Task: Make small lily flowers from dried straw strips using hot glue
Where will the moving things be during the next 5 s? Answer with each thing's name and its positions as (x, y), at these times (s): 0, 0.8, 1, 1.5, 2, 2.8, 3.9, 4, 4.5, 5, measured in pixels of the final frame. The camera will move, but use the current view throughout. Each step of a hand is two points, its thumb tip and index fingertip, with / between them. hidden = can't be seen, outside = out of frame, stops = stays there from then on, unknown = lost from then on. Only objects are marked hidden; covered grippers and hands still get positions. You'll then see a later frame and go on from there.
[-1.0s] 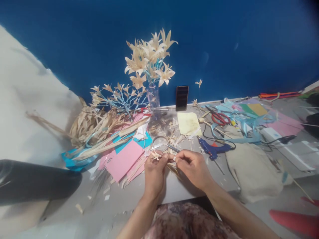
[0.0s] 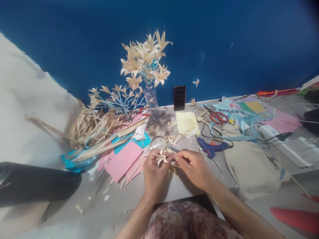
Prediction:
small straw lily flower: (162, 158) (161, 163) (158, 161) (165, 165) (163, 164) (165, 153) (166, 151) (167, 151) (170, 156) (165, 148)
left hand: (170, 157)/(164, 157) (169, 158)/(162, 160) (167, 156)/(160, 157) (170, 160)/(168, 160) (171, 159)/(165, 159) (174, 151)/(168, 151) (175, 146)/(169, 147) (176, 147)/(170, 147) (178, 150)/(173, 152) unknown
right hand: (177, 157)/(174, 165) (174, 160)/(174, 167) (175, 160)/(174, 166) (177, 158)/(173, 163) (178, 159)/(177, 165) (181, 153)/(181, 160) (183, 150)/(179, 153) (183, 150)/(179, 153) (184, 152)/(183, 158) (184, 153)/(183, 158)

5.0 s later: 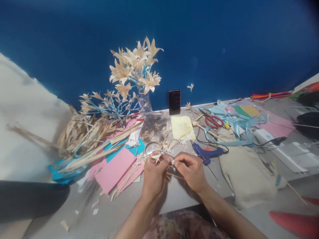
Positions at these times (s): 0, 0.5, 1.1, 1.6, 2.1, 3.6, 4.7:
small straw lily flower: (158, 157) (154, 157) (154, 158) (154, 161) (157, 163) (172, 170) (169, 162)
right hand: (177, 163)/(176, 168) (178, 163)/(177, 170) (175, 162)/(172, 151) (175, 165)/(171, 167) (175, 162)/(175, 169) (186, 166)/(184, 169) (183, 168)/(181, 172)

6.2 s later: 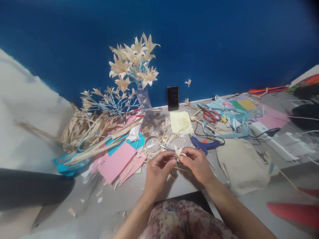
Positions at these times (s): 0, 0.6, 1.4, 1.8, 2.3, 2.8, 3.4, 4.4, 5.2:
small straw lily flower: (178, 153) (176, 155) (171, 156) (172, 155) (172, 156) (174, 157) (176, 158) (177, 159) (183, 159)
left hand: (177, 160)/(175, 156) (172, 160)/(175, 158) (167, 160)/(170, 161) (168, 161)/(172, 158) (171, 161)/(173, 162) (174, 164)/(175, 165) (173, 164)/(179, 165) (174, 166)/(179, 171) (177, 165)/(177, 162)
right hand: (179, 157)/(181, 162) (174, 157)/(177, 164) (176, 162)/(171, 165) (176, 159)/(177, 169) (178, 162)/(177, 172) (181, 164)/(177, 172) (178, 162)/(181, 170) (181, 165)/(182, 169) (183, 166)/(185, 169)

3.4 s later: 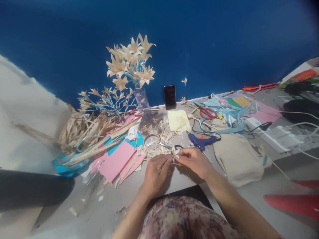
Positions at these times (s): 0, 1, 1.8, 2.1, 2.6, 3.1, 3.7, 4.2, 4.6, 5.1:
small straw lily flower: (174, 153) (175, 155) (181, 154) (180, 153) (175, 156) (174, 152) (180, 155) (175, 152) stops
left hand: (171, 159)/(178, 161) (172, 161)/(177, 166) (175, 160)/(176, 158) (170, 163)/(171, 164) (173, 159)/(173, 166) (171, 156)/(171, 161) (170, 163)/(174, 156) (172, 158)/(169, 156) (170, 155)/(169, 158) (165, 153)/(168, 146)
right hand: (176, 157)/(179, 165) (180, 160)/(180, 164) (181, 161)/(183, 164) (180, 159)/(182, 161) (176, 162)/(179, 165) (173, 160)/(176, 161) (180, 159)/(183, 166) (174, 157)/(177, 162) (171, 155)/(174, 159) (170, 157)/(174, 161)

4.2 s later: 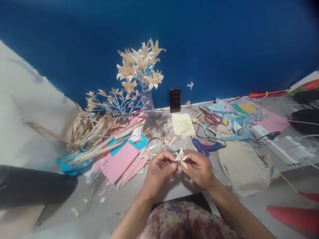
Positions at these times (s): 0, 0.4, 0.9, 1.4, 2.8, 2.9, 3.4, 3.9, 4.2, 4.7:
small straw lily flower: (181, 158) (180, 158) (182, 157) (180, 160) (170, 161) (170, 163) (171, 169) (172, 176) (174, 179) (176, 188)
left hand: (178, 164)/(175, 161) (176, 161)/(174, 163) (171, 158)/(173, 151) (163, 157)/(162, 163) (170, 164)/(159, 150) (171, 167)/(159, 152) (170, 168)/(156, 159) (172, 177)/(159, 161) (175, 182)/(166, 159) (177, 186)/(169, 155)
right hand: (179, 162)/(183, 168) (176, 160)/(179, 165) (176, 162)/(179, 167) (177, 162)/(182, 169) (173, 165)/(176, 169) (173, 167)/(178, 171) (175, 169)/(175, 170) (171, 177)/(174, 174) (172, 178)/(177, 175) (171, 183)/(173, 178)

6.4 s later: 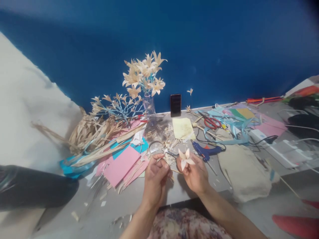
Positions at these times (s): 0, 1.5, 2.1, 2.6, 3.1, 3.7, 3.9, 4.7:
small straw lily flower: (186, 159) (195, 147) (190, 146) (189, 148) (178, 151) (175, 154) (173, 156) (168, 161)
left hand: (169, 163)/(163, 157) (155, 154)/(154, 162) (157, 151)/(157, 161) unknown
right hand: (186, 155)/(187, 167) (194, 149)/(192, 153) (191, 148)/(189, 153) (190, 151)/(189, 156) (176, 153)/(176, 159) (180, 149)/(178, 161) (178, 151)/(175, 162) (182, 159)/(185, 164)

